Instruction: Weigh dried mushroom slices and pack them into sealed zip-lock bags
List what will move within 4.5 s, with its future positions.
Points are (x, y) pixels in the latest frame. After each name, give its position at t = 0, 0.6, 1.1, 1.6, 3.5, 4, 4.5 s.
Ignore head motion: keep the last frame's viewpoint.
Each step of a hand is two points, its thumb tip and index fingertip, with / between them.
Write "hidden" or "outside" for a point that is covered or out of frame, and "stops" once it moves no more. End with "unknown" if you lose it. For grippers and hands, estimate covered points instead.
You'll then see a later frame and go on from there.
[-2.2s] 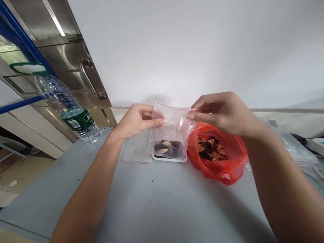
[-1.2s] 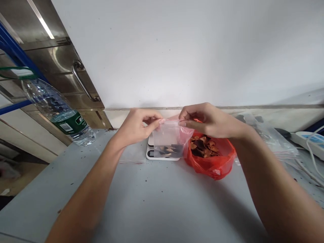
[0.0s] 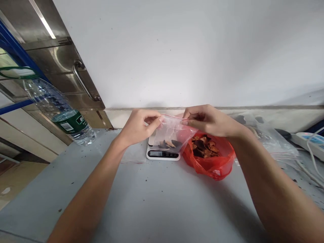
clear zip-lock bag of mushroom slices: (172, 134) (168, 139) (178, 131) (289, 99) (254, 129) stops
left hand: (163, 117)/(161, 130) (162, 120)/(163, 131) (164, 101)/(165, 110) (213, 133)/(211, 143) (157, 146)/(156, 145) (181, 152)/(182, 153) (169, 145)/(173, 142)
right hand: (181, 124)/(192, 128) (168, 131)/(176, 135) (187, 133)/(194, 138) (284, 117)/(268, 115) (196, 141)/(205, 143) (196, 149)/(195, 151) (203, 147)/(199, 151)

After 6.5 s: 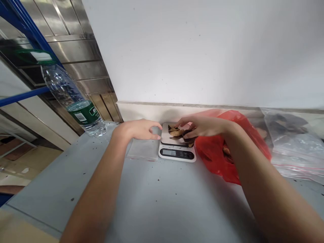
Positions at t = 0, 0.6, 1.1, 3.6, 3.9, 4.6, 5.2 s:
clear zip-lock bag: (143, 150) (143, 150) (143, 150) (143, 150) (143, 150) (148, 150) (142, 138)
left hand: (160, 138)/(160, 130) (160, 135)/(165, 130) (163, 136)/(166, 134) (167, 142)/(164, 136) (166, 142)/(163, 135) (145, 164)/(146, 152) (142, 142)/(141, 142)

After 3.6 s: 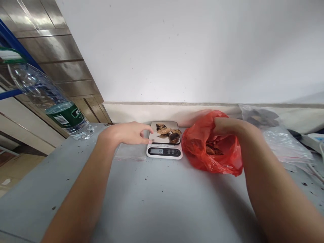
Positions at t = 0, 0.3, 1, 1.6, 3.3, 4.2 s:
clear zip-lock bag: (131, 152) (131, 152) (135, 151) (128, 139) (136, 136) (143, 141)
handful of dried mushroom slices: (169, 133) (169, 133) (169, 133) (169, 133) hidden (162, 128)
left hand: (152, 142)/(152, 136) (151, 141)/(151, 135) (132, 165)/(134, 152) (127, 143)/(128, 143) (148, 142)/(145, 124) (162, 141)/(158, 129)

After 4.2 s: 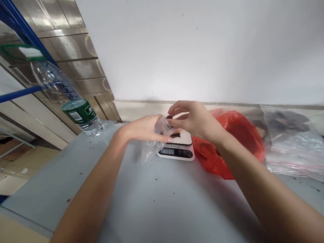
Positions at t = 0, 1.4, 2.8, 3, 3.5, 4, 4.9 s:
clear zip-lock bag: (154, 140) (146, 136) (174, 151) (180, 140) (179, 139) (177, 128) (182, 135)
handful of dried mushroom slices: (174, 128) (142, 141) (181, 165) (182, 158) (178, 150) (174, 140) (179, 144)
left hand: (176, 141)/(170, 128) (161, 139)/(161, 126) (157, 139)/(169, 101) (166, 130)/(167, 120) (171, 128)/(158, 123) (174, 120)/(166, 118) (174, 116)/(172, 124)
right hand: (165, 122)/(168, 118) (167, 122)/(166, 118) (176, 121)/(181, 123) (184, 119)/(193, 123) (189, 127)/(201, 128) (191, 122)/(193, 118) (194, 124)/(207, 130)

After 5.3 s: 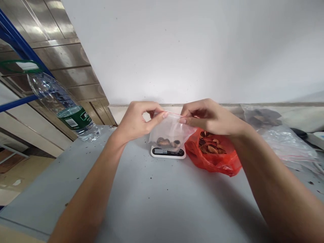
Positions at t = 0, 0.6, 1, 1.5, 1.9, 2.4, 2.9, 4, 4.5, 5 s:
clear zip-lock bag: (170, 133) (177, 135) (177, 138) (168, 128) (175, 133) (303, 75) (272, 129) (276, 126) stops
handful of dried mushroom slices: (168, 142) (174, 146) (175, 150) (167, 140) (170, 147) (271, 79) hidden (267, 111) stops
left hand: (167, 113)/(162, 121) (170, 116)/(171, 124) (170, 117)/(170, 126) (167, 111)/(168, 119) (177, 107)/(177, 108) (209, 123)/(209, 115) (238, 162)/(227, 150) (169, 148)/(165, 157) (171, 150)/(176, 148) (169, 148)/(174, 139)
right hand: (174, 122)/(188, 127) (171, 120)/(187, 126) (170, 122)/(187, 127) (175, 125)/(184, 126) (181, 133)/(188, 136) (302, 84)/(279, 84) (264, 112)/(263, 103) (224, 128)/(240, 150) (225, 143)/(220, 148) (219, 144)/(206, 136)

